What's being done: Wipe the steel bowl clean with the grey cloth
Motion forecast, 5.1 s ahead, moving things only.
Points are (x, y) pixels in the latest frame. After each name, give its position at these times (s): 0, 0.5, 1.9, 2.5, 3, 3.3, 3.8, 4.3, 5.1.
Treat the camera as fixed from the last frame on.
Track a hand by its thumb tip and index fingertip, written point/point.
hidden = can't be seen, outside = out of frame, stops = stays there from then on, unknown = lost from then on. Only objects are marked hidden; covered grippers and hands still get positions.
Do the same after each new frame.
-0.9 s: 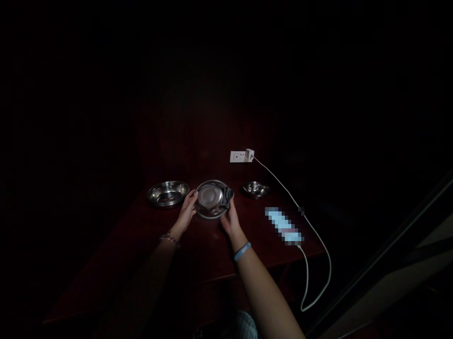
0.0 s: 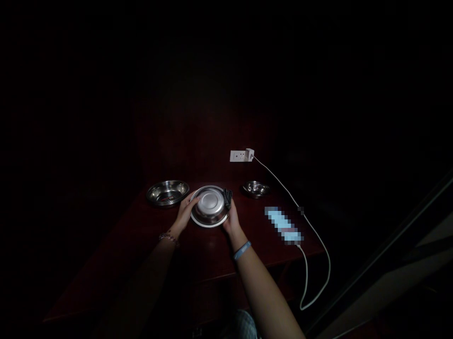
steel bowl: (210, 206) (210, 202) (210, 202) (210, 197) (210, 204) stops
left hand: (201, 195)/(202, 191) (197, 193)/(198, 189) (199, 194)/(195, 188) (200, 195)/(196, 189) (201, 196)/(201, 191) (200, 194)/(193, 188) (201, 194)/(194, 192) (203, 196)/(198, 191) (202, 196)/(197, 188)

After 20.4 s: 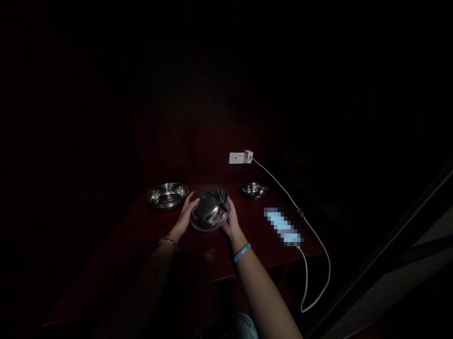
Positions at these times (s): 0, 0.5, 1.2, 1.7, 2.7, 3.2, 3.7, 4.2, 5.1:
steel bowl: (209, 210) (208, 203) (209, 201) (211, 209) (211, 204) (209, 206) (208, 212) (209, 212) (210, 205)

